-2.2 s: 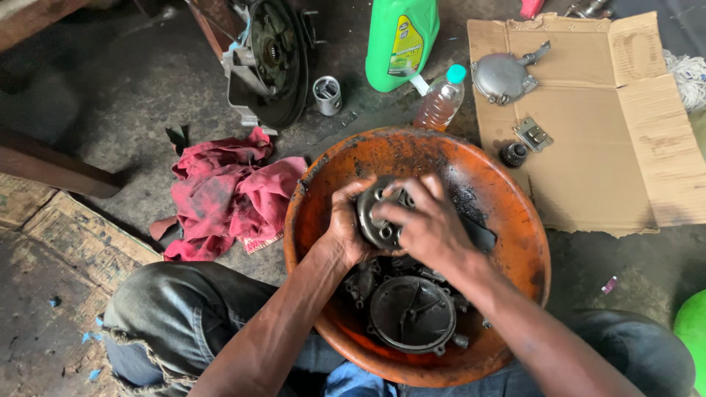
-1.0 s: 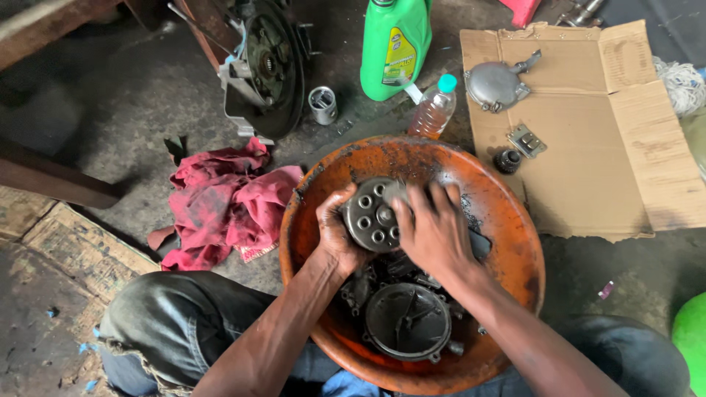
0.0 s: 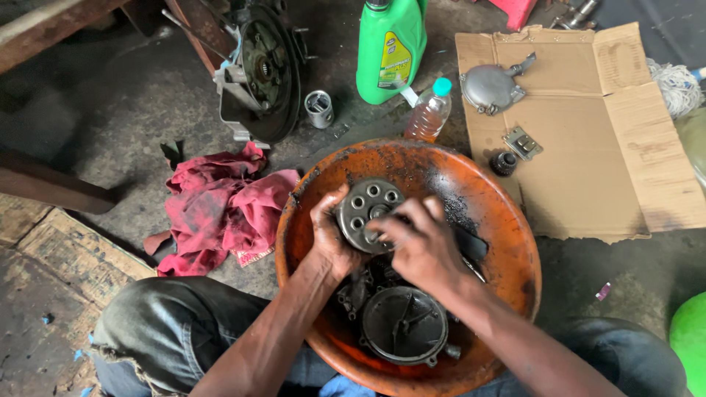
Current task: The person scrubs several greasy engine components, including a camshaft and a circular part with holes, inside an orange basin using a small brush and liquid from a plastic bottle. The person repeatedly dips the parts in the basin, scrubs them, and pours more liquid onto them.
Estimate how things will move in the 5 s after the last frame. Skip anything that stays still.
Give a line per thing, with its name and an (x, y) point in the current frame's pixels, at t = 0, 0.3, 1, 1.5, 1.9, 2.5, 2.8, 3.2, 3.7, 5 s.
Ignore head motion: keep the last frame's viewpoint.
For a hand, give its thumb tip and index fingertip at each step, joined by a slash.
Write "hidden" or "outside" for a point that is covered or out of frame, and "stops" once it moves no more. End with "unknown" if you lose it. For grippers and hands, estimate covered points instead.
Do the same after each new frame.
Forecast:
round metal rotor with holes and shaft: (371, 215) (371, 214) (378, 214) (373, 211) (367, 205) (384, 222) (377, 220) (349, 196) (348, 191) (375, 212)
small grey scrubbing brush: hidden hidden hidden hidden (418, 206) (417, 203) (418, 202) (407, 210) (410, 204) (397, 185)
left hand: (341, 185)/(379, 184) (339, 183)/(377, 184) (348, 189)/(377, 190) (341, 183)/(380, 183) (328, 171)/(378, 174) (391, 225)/(370, 190) (389, 235)/(363, 186) (325, 161)/(358, 165) (310, 157)/(353, 158) (341, 181)/(378, 180)
right hand: (408, 233)/(379, 226) (400, 236)/(374, 221) (381, 225)/(385, 211) (385, 235)/(377, 216) (424, 212)/(422, 196) (418, 208)/(414, 193) (427, 210)/(419, 193) (409, 213)/(408, 205) (413, 204)/(414, 195) (407, 192)/(412, 184)

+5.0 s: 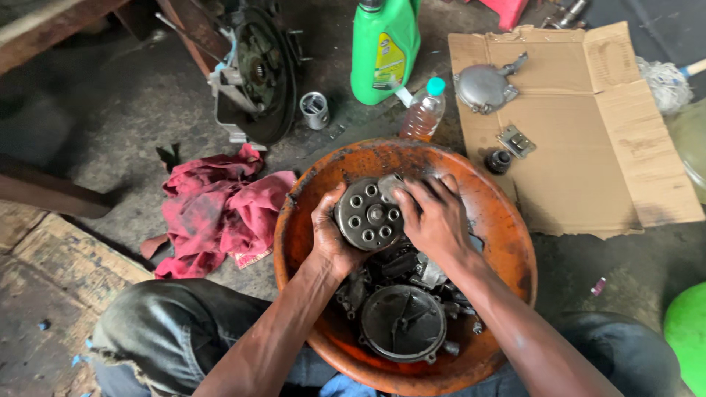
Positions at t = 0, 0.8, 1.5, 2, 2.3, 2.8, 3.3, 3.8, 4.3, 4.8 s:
round metal rotor with holes and shaft: (370, 214) (355, 203) (364, 211) (358, 207) (362, 214) (372, 216) (374, 217) (370, 217) (368, 216) (362, 203)
small grey scrubbing brush: (392, 187) (384, 217) (393, 212) (426, 192) (416, 194) (394, 196) (396, 193) (398, 189) (399, 185) hidden
left hand: (336, 184)/(373, 182) (317, 184)/(357, 180) (327, 188)/(369, 187) (314, 176)/(366, 175) (318, 180)/(372, 179) (341, 186)/(373, 188) (344, 190)/(375, 189) (344, 190)/(374, 192) (337, 191)/(370, 190) (329, 177)/(367, 180)
right hand: (401, 194)/(406, 186) (394, 226)/(378, 219) (412, 221)/(385, 210) (435, 198)/(429, 181) (404, 214)/(401, 206) (399, 207)/(402, 193) (388, 203)/(395, 201) (392, 191)/(403, 184) (403, 193)/(394, 190) (373, 221)/(368, 206)

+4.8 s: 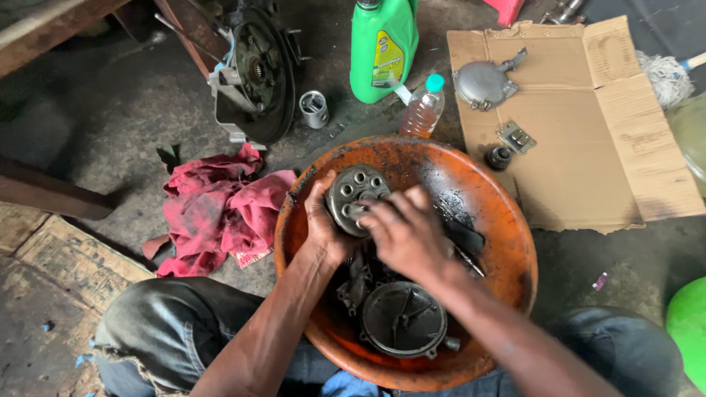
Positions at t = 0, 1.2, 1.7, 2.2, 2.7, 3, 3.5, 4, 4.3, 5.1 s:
round metal rotor with holes and shaft: (361, 201) (361, 214) (370, 219) (359, 209) (367, 214) (364, 207) (359, 205) (364, 208) stops
small grey scrubbing brush: hidden (406, 190) (393, 207) hidden hidden hidden (377, 240) hidden hidden (425, 183)
left hand: (327, 176)/(366, 178) (342, 192)/(372, 189) (335, 191)/(374, 190) (322, 183)/(361, 182) (331, 186)/(373, 187) (323, 176)/(370, 176) (318, 184)/(357, 180) (320, 181)/(369, 176) (328, 181)/(375, 180) (321, 183)/(367, 176)
right hand: (372, 219)/(367, 204) (405, 202)/(403, 194) (389, 216)/(397, 205) (386, 245)/(378, 234) (388, 227)/(378, 213) (402, 234)/(377, 218) (392, 243)/(370, 233) (405, 222)/(390, 209) (409, 208)/(391, 196) (420, 190)/(417, 181)

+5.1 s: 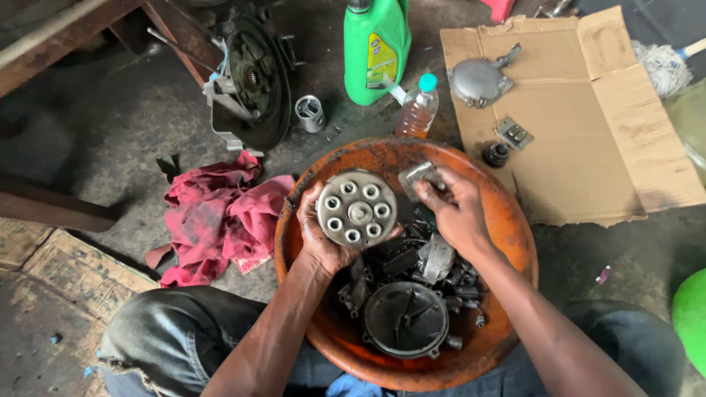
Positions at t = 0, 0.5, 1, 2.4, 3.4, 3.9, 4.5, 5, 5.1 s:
round metal rotor with holes and shaft: (356, 210) (363, 220) (398, 229) (383, 271) (385, 279) (383, 242) (354, 208) (342, 202) (342, 199)
small grey scrubbing brush: (419, 180) (414, 204) (406, 220) (373, 206) (392, 251) (396, 210) (417, 185) (402, 208) (395, 205)
left hand: (316, 183)/(361, 174) (329, 175)/(376, 184) (327, 169)/(362, 194) (312, 177)/(378, 193) (362, 209)/(359, 205) (340, 188)/(382, 205) (329, 193)/(362, 184) (316, 182)/(343, 167) (315, 177)/(347, 171)
right hand: (414, 187)/(411, 178) (410, 203)/(403, 207) (404, 251)/(407, 219) (368, 212)/(372, 200) (401, 287)/(388, 231) (398, 245)/(392, 219) (406, 199)/(413, 182) (403, 211)/(398, 202) (400, 217)/(397, 206)

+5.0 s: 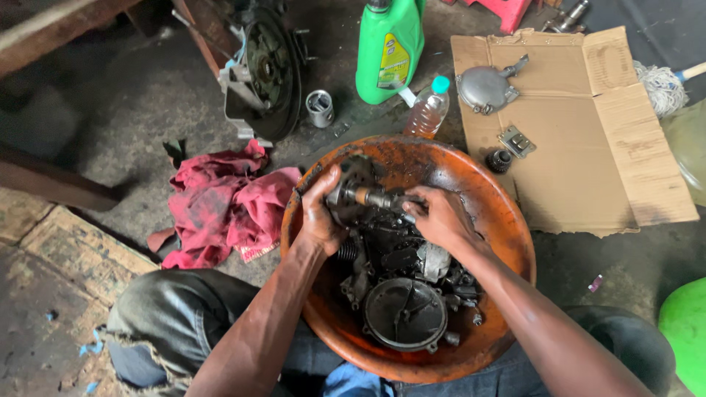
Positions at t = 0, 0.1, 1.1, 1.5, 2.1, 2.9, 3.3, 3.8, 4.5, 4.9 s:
round metal rotor with holes and shaft: (354, 193) (354, 190) (363, 199) (365, 200) (369, 199) (365, 207) (360, 205) (350, 198) (364, 202) (366, 201)
small grey scrubbing brush: (408, 204) (403, 201) (403, 201) (393, 216) (396, 212) (419, 199) (419, 186) (412, 206) (394, 219) (394, 215)
left hand: (331, 171)/(356, 160) (330, 167)/(360, 163) (342, 188)/(362, 160) (358, 198)/(368, 161) (355, 193)/(372, 160) (335, 194)/(379, 169) (328, 191)/(370, 167) (318, 180)/(353, 157) (350, 192)/(364, 161) (356, 196)/(369, 162)
right hand: (409, 207)/(405, 199) (407, 213)/(404, 202) (384, 219)/(387, 215) (381, 224)/(380, 217) (381, 231)/(387, 219) (427, 208)/(422, 205) (422, 195)/(416, 186) (417, 212)/(418, 200) (385, 221)/(384, 218) (388, 225)/(392, 216)

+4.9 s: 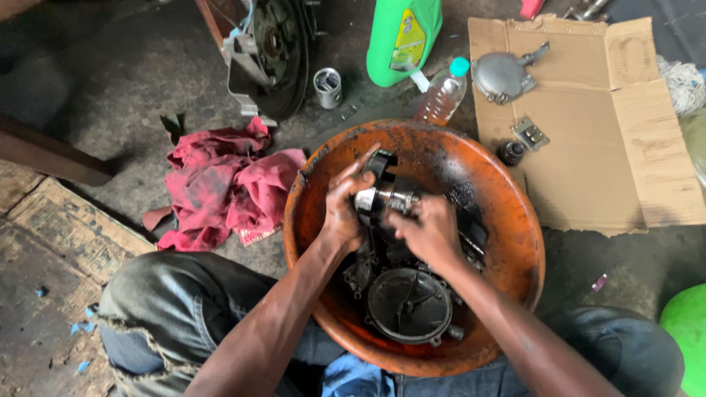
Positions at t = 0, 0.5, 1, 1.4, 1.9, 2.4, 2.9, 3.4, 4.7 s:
round metal rotor with holes and shaft: (376, 186) (379, 191) (357, 182) (367, 192) (372, 194) (373, 197) (371, 193) (356, 183) (371, 193)
small grey scrubbing brush: (402, 203) (395, 212) (417, 198) (384, 221) (396, 214) (389, 222) (406, 217) (414, 190) (394, 206)
left hand: (367, 180)/(381, 146) (368, 185)/(384, 150) (323, 164)/(363, 141) (347, 166)/(381, 150) (354, 174)/(387, 154) (359, 177)/(392, 156) (342, 168)/(382, 158) (315, 151)/(364, 157) (360, 178)/(381, 157)
right hand: (394, 212)/(399, 204) (393, 219)/(394, 211) (424, 206)/(423, 191) (387, 224)/(389, 209) (392, 220)/(399, 213) (388, 229)/(394, 217) (409, 226)/(415, 214) (413, 190)/(415, 182) (392, 218)/(397, 213)

